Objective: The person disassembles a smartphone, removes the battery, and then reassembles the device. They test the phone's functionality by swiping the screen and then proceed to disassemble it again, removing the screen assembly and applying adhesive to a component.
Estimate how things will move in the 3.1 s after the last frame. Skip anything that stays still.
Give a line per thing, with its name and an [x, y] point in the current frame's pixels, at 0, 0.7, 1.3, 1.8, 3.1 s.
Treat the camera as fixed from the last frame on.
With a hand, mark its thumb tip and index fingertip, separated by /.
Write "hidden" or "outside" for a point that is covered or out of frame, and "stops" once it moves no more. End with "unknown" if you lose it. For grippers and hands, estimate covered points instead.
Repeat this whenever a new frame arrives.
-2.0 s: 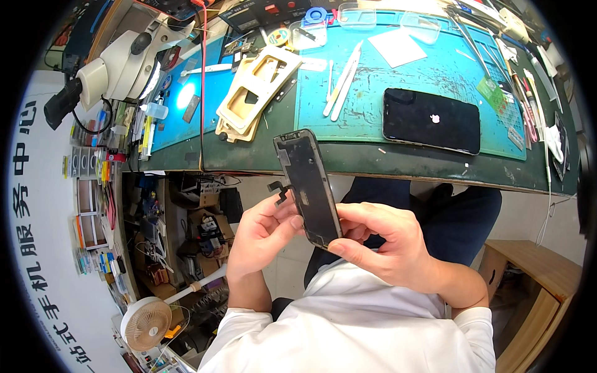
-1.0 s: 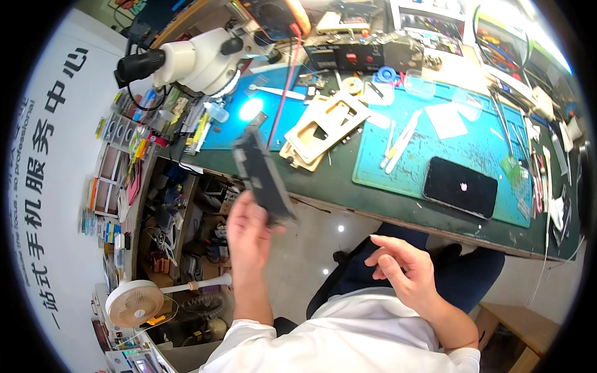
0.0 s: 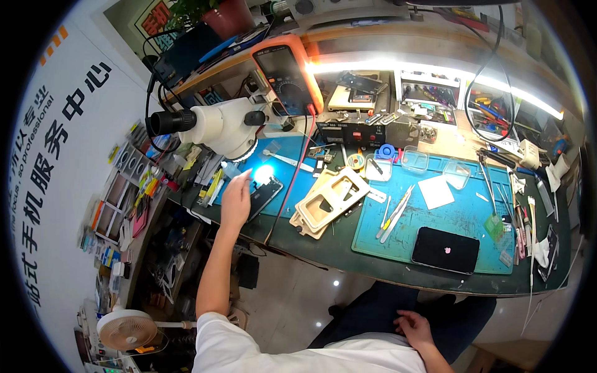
left hand: [250, 183]/[248, 170] [269, 142]/[261, 136] [262, 121]/[254, 120] [261, 125]/[254, 125] [251, 125]/[247, 125]
right hand: [400, 320]/[397, 314] [419, 325]/[420, 319] [418, 330]/[423, 326] [419, 329]/[424, 324] [427, 327]/[428, 321]

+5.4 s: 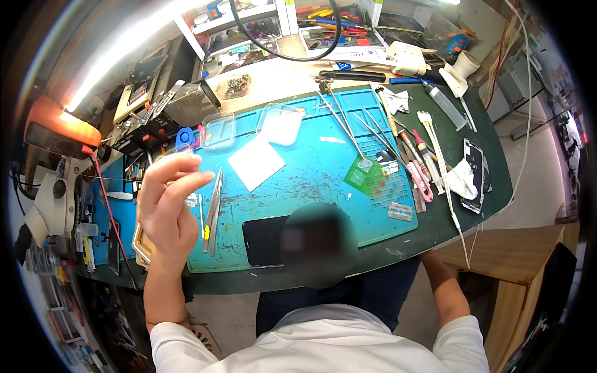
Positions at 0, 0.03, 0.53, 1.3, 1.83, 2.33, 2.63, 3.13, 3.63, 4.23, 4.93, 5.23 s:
crumpled white cloth: [461, 180] [461, 180] [461, 180] [461, 180] [461, 180] [461, 180] [461, 180] [461, 180] [461, 180] [461, 180] [461, 149] [419, 129]
left hand: [180, 181]/[202, 168] [183, 183]/[204, 174] [188, 186]/[199, 156] [184, 179]/[184, 145] [184, 180]/[183, 146] [182, 179]/[178, 147] stops

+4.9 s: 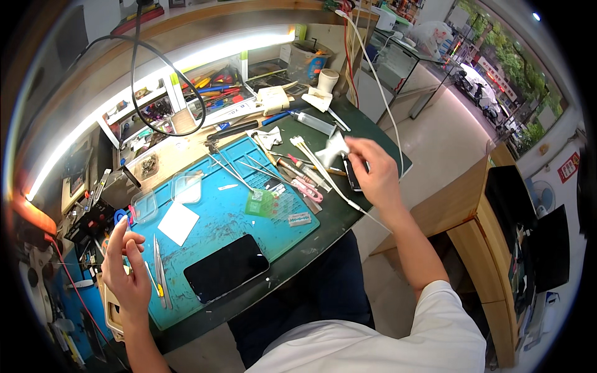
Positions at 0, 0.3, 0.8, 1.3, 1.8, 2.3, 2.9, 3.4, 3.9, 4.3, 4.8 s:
smartphone: [227, 269] [227, 269] [227, 269] [227, 269] [227, 269] [227, 271] [162, 210] [147, 219] [151, 223] [140, 225] [144, 225]
crumpled white cloth: [333, 149] [295, 150] stops
left hand: [128, 241]/[121, 216] [129, 242]/[124, 216] [135, 238]/[130, 213] [135, 239]/[128, 213] [135, 236]/[128, 212] [135, 232]/[127, 209] [137, 239]/[167, 206] [122, 230]/[149, 202] [120, 230]/[159, 207] [110, 239]/[151, 211] [115, 239]/[155, 214]
right hand: [352, 156]/[350, 140] [351, 175]/[367, 152] [308, 233]/[315, 191] [266, 296]/[266, 247] [247, 349]/[227, 310] [263, 279]/[215, 244] [184, 242]/[184, 169] [165, 207]/[155, 182] [182, 215]/[160, 192] [176, 273]/[153, 225] [173, 279]/[151, 239]

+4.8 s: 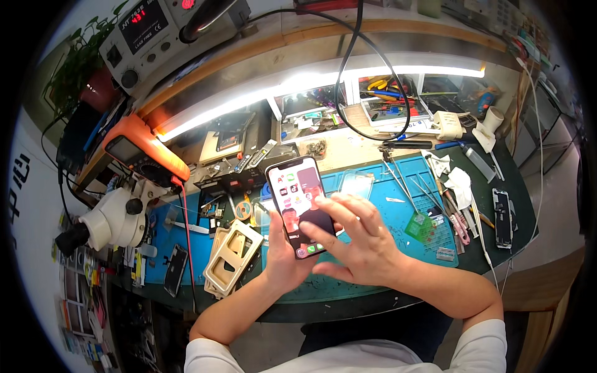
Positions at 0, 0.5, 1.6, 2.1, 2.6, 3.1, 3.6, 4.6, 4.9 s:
smartphone: [301, 207] [321, 220] [297, 206] [304, 212] [302, 208] [304, 210] [310, 211] stops
left hand: [264, 209]/[316, 200] [286, 216]/[331, 210] [257, 205]/[314, 199] [262, 209]/[324, 205] [261, 206]/[318, 199] [264, 204]/[319, 198] [268, 207]/[323, 200] [273, 210]/[326, 204] [274, 209]/[327, 202]
right hand: [314, 267]/[311, 225] [332, 230]/[345, 176] [327, 290]/[311, 263] [332, 252]/[325, 211] [330, 272]/[318, 241] [330, 260]/[321, 220] [326, 252]/[319, 212] [325, 256]/[314, 218] [325, 256]/[314, 219]

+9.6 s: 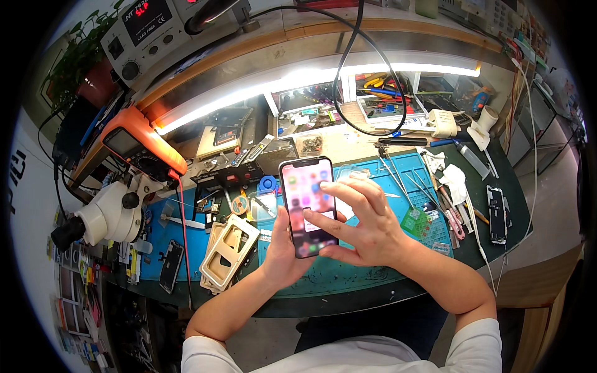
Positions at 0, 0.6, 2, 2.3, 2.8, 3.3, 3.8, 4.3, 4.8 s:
smartphone: [310, 207] [309, 207] [309, 206] [328, 219] [328, 220] [312, 211] [303, 205] [292, 198] [289, 195]
left hand: [274, 203]/[324, 197] [271, 203]/[324, 198] [270, 201]/[325, 196] [291, 211]/[338, 210] [292, 212]/[334, 210] [273, 205]/[331, 202] [264, 201]/[318, 194] [254, 195]/[303, 184] [250, 193]/[301, 184]
right hand: [322, 250]/[310, 215] [323, 247]/[312, 212] [322, 269]/[309, 236] [326, 254]/[317, 208] [329, 237]/[328, 186] [330, 225]/[336, 174] [327, 234]/[326, 191] [325, 257]/[317, 220] [325, 272]/[310, 239]

